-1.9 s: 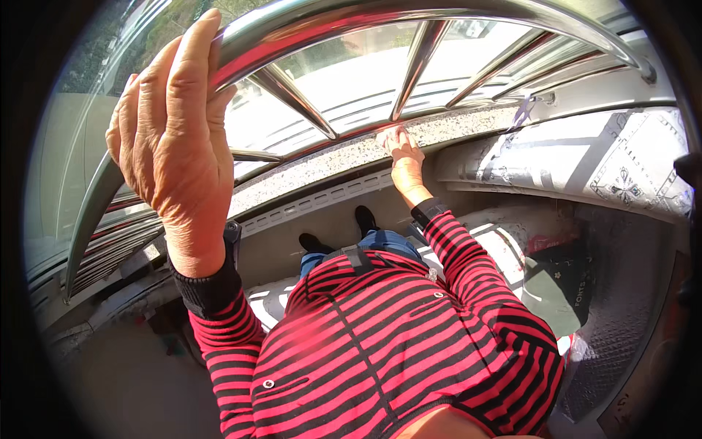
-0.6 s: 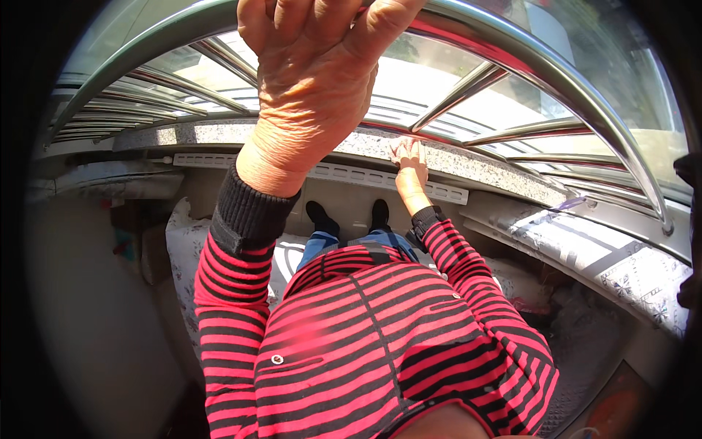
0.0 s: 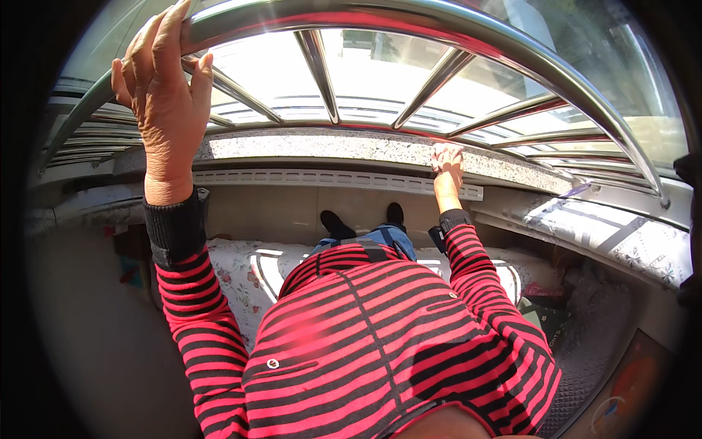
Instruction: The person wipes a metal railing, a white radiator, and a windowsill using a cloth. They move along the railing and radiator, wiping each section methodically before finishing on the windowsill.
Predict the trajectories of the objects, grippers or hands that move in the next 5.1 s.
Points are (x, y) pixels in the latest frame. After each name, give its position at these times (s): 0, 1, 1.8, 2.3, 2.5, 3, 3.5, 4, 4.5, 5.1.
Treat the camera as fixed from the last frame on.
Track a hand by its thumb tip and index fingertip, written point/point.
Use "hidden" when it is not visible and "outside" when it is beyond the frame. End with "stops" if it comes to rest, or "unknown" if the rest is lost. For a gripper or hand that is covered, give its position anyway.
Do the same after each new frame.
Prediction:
pink cloth: (443, 154) (301, 146) (311, 152) (331, 148) (274, 146) (306, 140) (292, 141) (223, 157) (215, 160) (211, 149)
left hand: (218, 45)/outside (197, 56)/(202, 13) (214, 71)/(201, 26) (113, 104)/(89, 91) (113, 105)/(92, 89) (113, 101)/(96, 84) (138, 119)/(102, 103) (210, 169)/(212, 164) (213, 167)/(208, 150) (216, 166)/(221, 149)
right hand: (443, 161)/(450, 154) (308, 165)/(306, 164) (321, 160)/(321, 159) (329, 162)/(327, 146) (273, 157)/(269, 148) (303, 150)/(305, 133) (293, 148)/(297, 134) (233, 163)/(232, 151) (235, 163)/(228, 146) (111, 76)/(111, 42)

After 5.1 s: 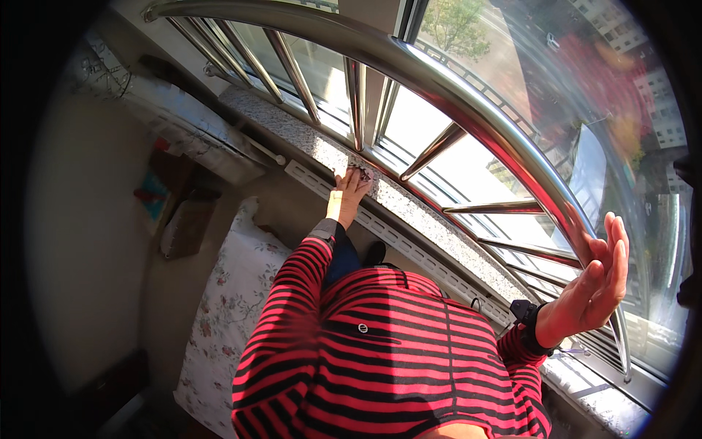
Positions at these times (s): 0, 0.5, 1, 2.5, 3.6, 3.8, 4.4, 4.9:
pink cloth: (359, 175) (377, 181) (348, 162) (235, 99) (419, 217) (400, 196) (452, 241) (450, 242)
left hand: (353, 194)/(368, 183) (363, 196)/(377, 190) (336, 175)/(348, 169) (242, 109)/(247, 98) (407, 233)/(425, 224) (395, 217)/(406, 205) (432, 250)/(446, 236) (372, 224)/(381, 212)
right hand: (602, 268)/(620, 236) (587, 184)/(592, 159) (610, 203)/(608, 187) (619, 228)/(621, 223) (539, 244)/(567, 223) (491, 295)/(501, 284) (453, 262)/(458, 250) (425, 237)/(443, 217)

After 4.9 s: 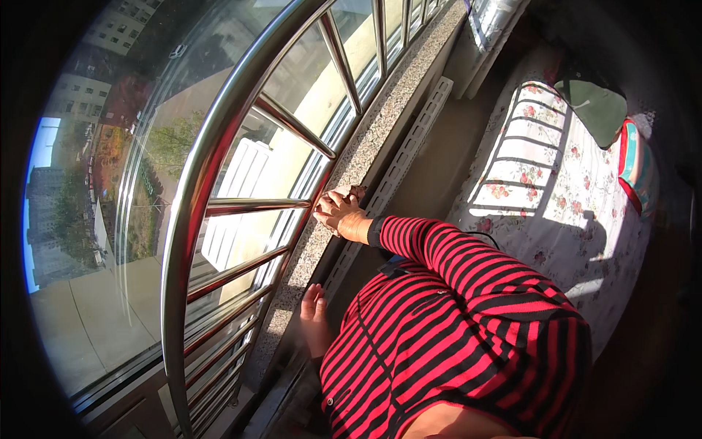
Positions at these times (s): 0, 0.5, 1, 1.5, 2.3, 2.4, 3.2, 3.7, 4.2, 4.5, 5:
pink cloth: (342, 199) (374, 142) (376, 135) (390, 118) (413, 81) (418, 68) (433, 49) (436, 42) (446, 32) (454, 19) (452, 30)
left hand: (320, 299)/(312, 286) (212, 215)/(199, 182) (257, 51)/(230, 56) (266, 49)/(236, 53) outside outside outside outside outside outside outside
right hand: (339, 228)/(317, 213) (367, 164)/(362, 160) (372, 153)/(360, 149) (377, 142)/(365, 137) (414, 93)/(404, 90) (420, 80)/(408, 75) (435, 58)/(423, 52) (441, 48)/(432, 41) (442, 38)/(435, 31) (449, 19)/(448, 17) (444, 35)/(443, 28)

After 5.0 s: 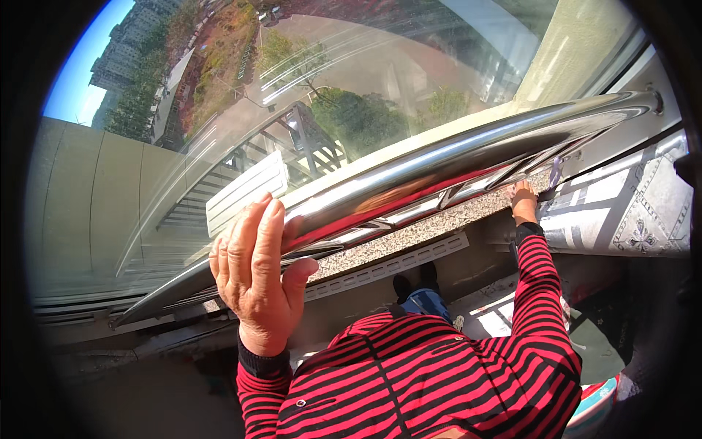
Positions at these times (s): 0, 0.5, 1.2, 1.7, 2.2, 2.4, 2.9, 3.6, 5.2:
pink cloth: (519, 191) (435, 221) (385, 240) (395, 261) (327, 304) (327, 315) (323, 324) (365, 296) (604, 110)
left hand: (312, 254)/(275, 212) (193, 287)/(169, 267) (193, 285)/(171, 264) (196, 286)/(166, 272) (338, 317)/(309, 278) (327, 321)/(320, 293) (303, 337)/(306, 297) (282, 330)/(243, 308) (190, 250)/(196, 244)
right hand: (506, 191)/(513, 181) (439, 225)/(433, 212) (389, 249)/(378, 239) (402, 252)/(390, 241) (335, 305)/(329, 298) (321, 315)/(314, 300) (343, 299)/(330, 284) (389, 300)/(376, 263) (616, 78)/(612, 62)

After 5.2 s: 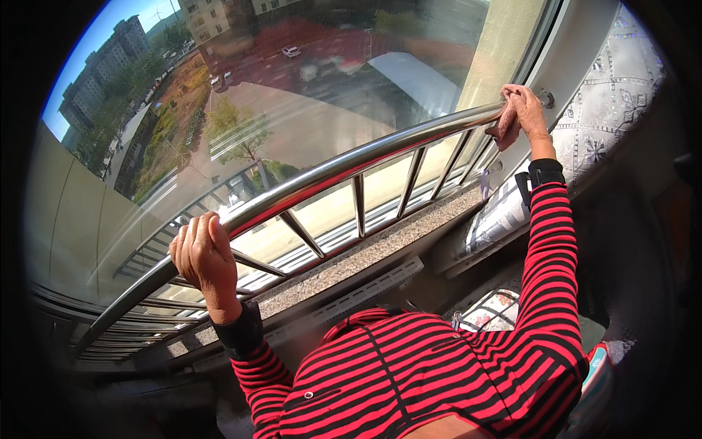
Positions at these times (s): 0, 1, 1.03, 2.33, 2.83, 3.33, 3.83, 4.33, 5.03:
pink cloth: (508, 121) (238, 180) (235, 184) (295, 178) (181, 284) (139, 311) (246, 235) (266, 215) (118, 326)
left hand: (213, 216)/(213, 219) (194, 229)/(184, 196) (186, 236)/(173, 196) (305, 212)/(285, 170) (146, 271)/(146, 263) (104, 299)/(108, 294) (226, 212)/(224, 210) (265, 213)/(249, 196) (95, 323)/(102, 313)
right hand: (513, 95)/(510, 86) (216, 238)/(219, 222) (211, 243)/(214, 225) (315, 151)/(323, 135) (324, 142)/(331, 136) (322, 140)/(332, 138) (324, 144)/(328, 141) (329, 148)/(329, 140) (166, 280)/(165, 252)

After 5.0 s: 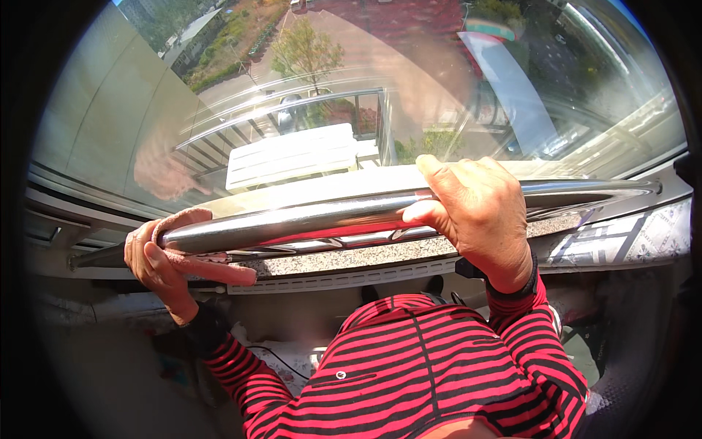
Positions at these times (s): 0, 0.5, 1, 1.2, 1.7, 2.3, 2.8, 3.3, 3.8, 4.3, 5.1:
pink cloth: (197, 250) (197, 249) (357, 195) (355, 194) (208, 236) (114, 259) (133, 259) (159, 251) (218, 208) (194, 244) (203, 237)
left hand: (151, 243)/(164, 222) (155, 239)/(172, 225) (414, 201)/(397, 184) (415, 203)/(399, 183) (203, 234)/(197, 214) (94, 249)/(104, 242) (115, 245)/(118, 238) (136, 247)/(147, 229) (261, 227)/(250, 207) (189, 256)/(168, 231) (162, 248)/(163, 236)
right hand: (413, 214)/(435, 173) (410, 205)/(434, 170) (418, 202)/(434, 180) (424, 199)/(438, 175) (412, 179)/(409, 162) (180, 247)/(194, 226) (177, 249)/(189, 227) (192, 244)/(181, 215) (226, 227)/(230, 202) (218, 263)/(200, 230) (190, 255)/(219, 211)

